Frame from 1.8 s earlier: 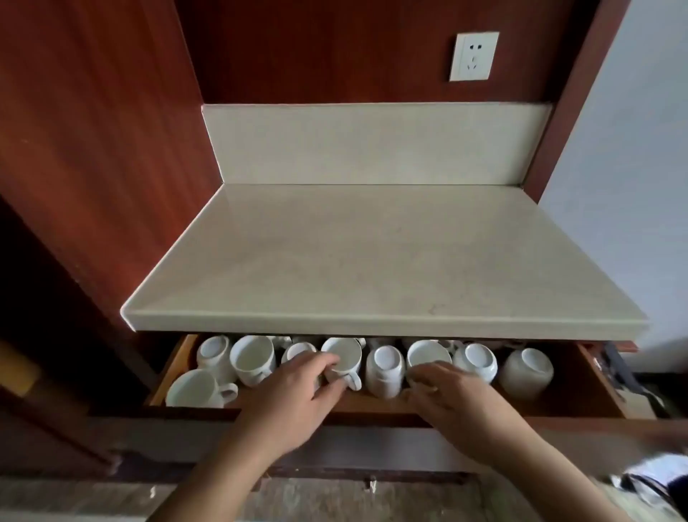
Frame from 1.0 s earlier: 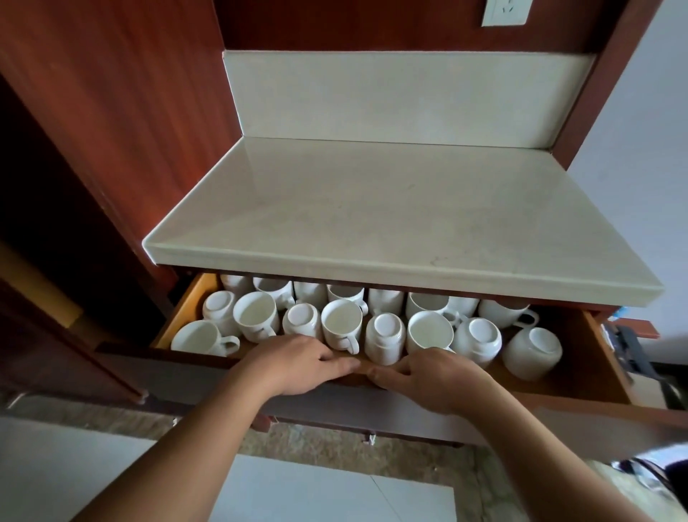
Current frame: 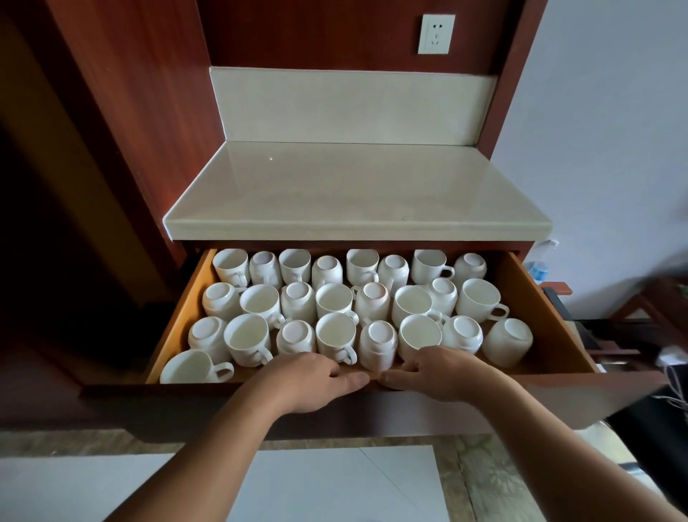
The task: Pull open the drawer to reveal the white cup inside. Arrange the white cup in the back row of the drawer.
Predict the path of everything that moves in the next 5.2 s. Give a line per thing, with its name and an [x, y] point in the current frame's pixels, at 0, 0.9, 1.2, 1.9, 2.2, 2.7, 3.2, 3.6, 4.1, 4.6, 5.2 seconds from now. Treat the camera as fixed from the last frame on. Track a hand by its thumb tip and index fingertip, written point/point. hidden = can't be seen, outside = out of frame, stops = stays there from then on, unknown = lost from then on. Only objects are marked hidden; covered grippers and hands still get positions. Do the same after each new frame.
wooden drawer: [371, 339] [369, 343] [365, 326] stops
white cup: [264, 269] [264, 269] [264, 269] [264, 269] [270, 273] [262, 271] [241, 253] [242, 247] [251, 256] stops
left hand: [368, 373]/[334, 391] [354, 393]/[336, 393] [289, 300]/[284, 302] [269, 272]/[262, 246] [262, 301]/[261, 275] [257, 278]/[262, 268] [242, 273]/[242, 238] [236, 256]/[231, 241] [223, 274]/[233, 267] [225, 271]/[237, 262] [223, 274]/[233, 269]
right hand: [380, 375]/[416, 390] [378, 397]/[400, 408] [359, 341]/[370, 347] [292, 279]/[296, 284] [282, 282]/[290, 276] [279, 299]/[288, 282] [265, 266]/[278, 260] [248, 240]/[251, 249] [244, 258]/[271, 243] [238, 261]/[267, 246] [235, 268]/[264, 250]

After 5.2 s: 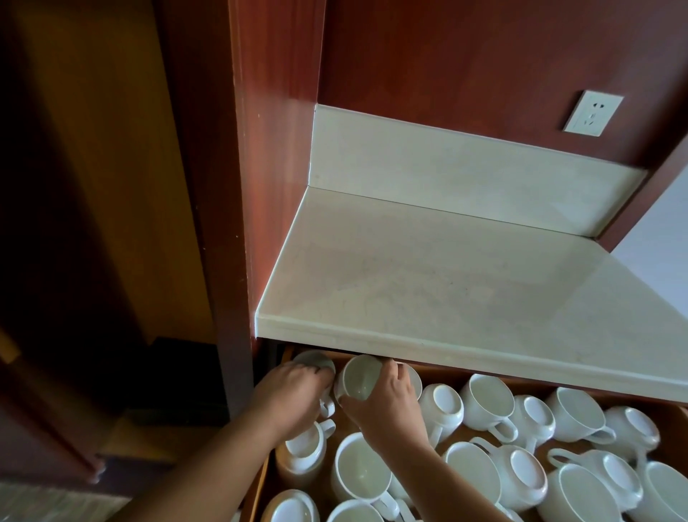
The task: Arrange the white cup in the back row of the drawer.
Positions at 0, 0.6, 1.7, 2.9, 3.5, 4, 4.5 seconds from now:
white cup: [441, 409] [441, 409] hidden [439, 406] [451, 410] [511, 414] [523, 424]
left hand: [314, 391]/[327, 384] [310, 387]/[329, 376] [352, 416]/[358, 413] [329, 387]/[332, 371] [433, 425]/[427, 392] [524, 441]/[502, 381] [546, 450]/[516, 408]
right hand: [340, 394]/[376, 365] [341, 402]/[362, 358] [392, 397]/[410, 361] [437, 422]/[433, 367] [453, 432]/[448, 375] [536, 429]/[520, 399] [532, 467]/[519, 392]

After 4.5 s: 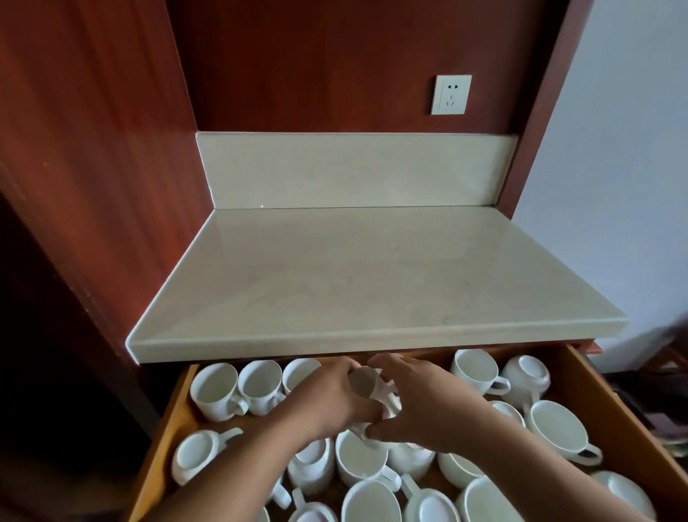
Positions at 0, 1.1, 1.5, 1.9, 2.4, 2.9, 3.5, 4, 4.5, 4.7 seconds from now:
white cup: [261, 385] [261, 385] [261, 385] [261, 385] [261, 385] [261, 385] [261, 385] [253, 373] [261, 387] [261, 387]
white cup: [369, 392] [339, 383] [335, 386] [337, 384] [344, 382] [353, 382] [347, 377] stops
white cup: [410, 373] [410, 373] [410, 373] [410, 373] [384, 375] [386, 379] [389, 377] [387, 370] stops
left hand: [386, 411]/[369, 379] [292, 406]/[297, 402] [296, 395]/[303, 391] [296, 392]/[297, 395] [311, 399]/[310, 384] [350, 404]/[346, 367] [337, 396]/[332, 368] [293, 402]/[289, 400] [230, 415]/[240, 378] [202, 409]/[234, 376]
right hand: [366, 430]/[366, 364] [324, 403]/[357, 355] [323, 402]/[350, 350] [327, 402]/[347, 352] [354, 391]/[369, 348] [384, 387]/[400, 352] [394, 380]/[400, 350] [363, 387]/[361, 379] [316, 400]/[316, 387] [297, 404]/[302, 388]

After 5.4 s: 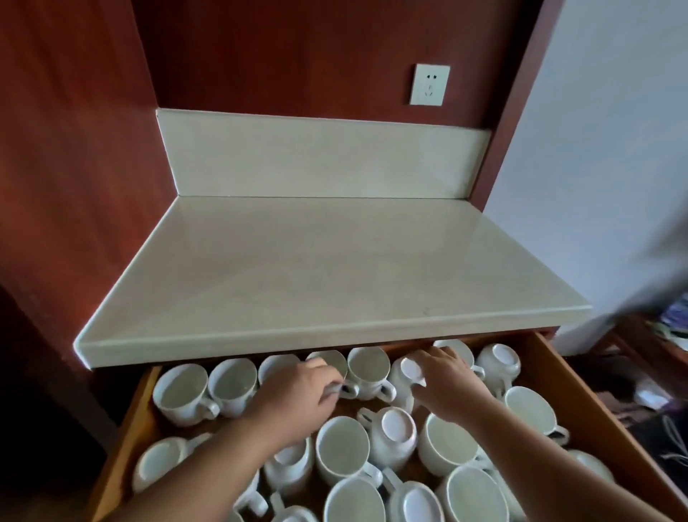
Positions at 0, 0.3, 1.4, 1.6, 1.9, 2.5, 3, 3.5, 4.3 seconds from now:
white cup: [407, 378] [400, 381] [446, 365] [446, 370] [437, 378] [437, 378] [428, 371] [427, 364] [431, 357]
white cup: [456, 354] [456, 354] [456, 354] [456, 354] [456, 362] [461, 360] [463, 360] [468, 357] [481, 355]
left hand: [335, 391]/[340, 384] [406, 397]/[399, 400] [456, 394]/[436, 339] [454, 391]/[441, 341] [454, 403]/[444, 345] [442, 396]/[441, 348] [431, 383]/[422, 337] [438, 387]/[423, 348] [377, 387]/[381, 388]
right hand: [415, 384]/[406, 354] [424, 393]/[403, 356] [472, 365]/[471, 349] [472, 376]/[465, 362] [496, 366]/[484, 354] [483, 358]/[473, 338] [474, 364]/[467, 344] [468, 369]/[463, 340] [467, 374]/[462, 348]

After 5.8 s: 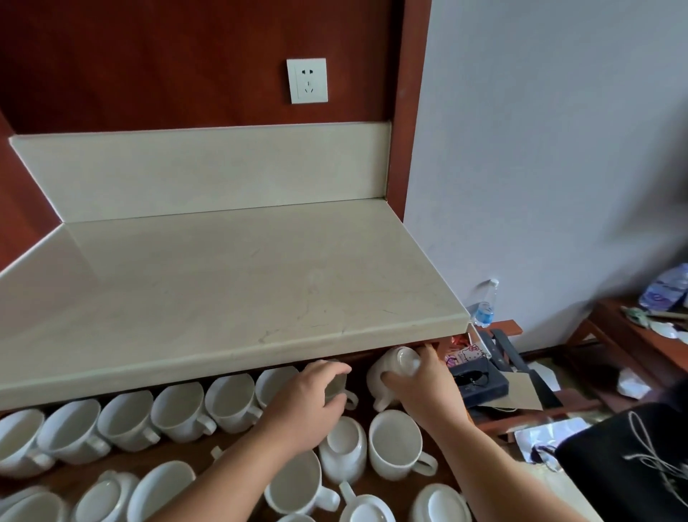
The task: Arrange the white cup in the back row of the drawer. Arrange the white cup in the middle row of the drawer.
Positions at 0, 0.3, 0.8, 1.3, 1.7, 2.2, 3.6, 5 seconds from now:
white cup: [393, 373] [410, 377] [387, 384] [405, 382] [407, 372] [385, 378] [367, 379] [292, 402]
white cup: [34, 508] [34, 508] [34, 508] [34, 508] [34, 508] [34, 508] [34, 508] outside
left hand: [342, 394]/[350, 366] [374, 422]/[377, 354] [391, 412]/[384, 348] [403, 404]/[398, 341] [339, 395]/[344, 387] [317, 401]/[320, 398] [305, 395]/[309, 383] outside
right hand: [385, 375]/[413, 355] [417, 366]/[421, 374] [424, 357]/[417, 348] [399, 414]/[416, 352] [396, 399]/[426, 349] [375, 399]/[399, 358] [390, 386]/[393, 382] outside/[5, 501]

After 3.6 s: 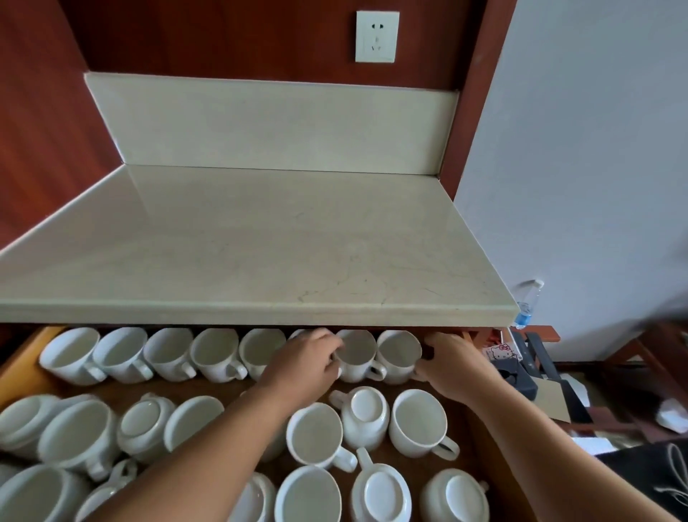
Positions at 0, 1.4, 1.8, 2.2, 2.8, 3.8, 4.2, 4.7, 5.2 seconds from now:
white cup: [399, 355] [338, 361] stops
white cup: [29, 424] outside outside outside outside outside outside outside outside
white cup: [80, 436] outside outside outside outside outside outside outside outside
left hand: [335, 359]/[340, 349] [13, 437]/[50, 399] outside outside outside outside [1, 426]/[24, 343] [18, 431]/[27, 379] [15, 458]/[16, 406]
right hand: [421, 366]/[425, 363] [11, 452]/[65, 401] [12, 389]/[51, 376] [17, 354]/[58, 357] [52, 364]/[73, 368] [41, 368]/[65, 375] [22, 373]/[74, 356] [26, 399]/[87, 353] [27, 414]/[78, 370]

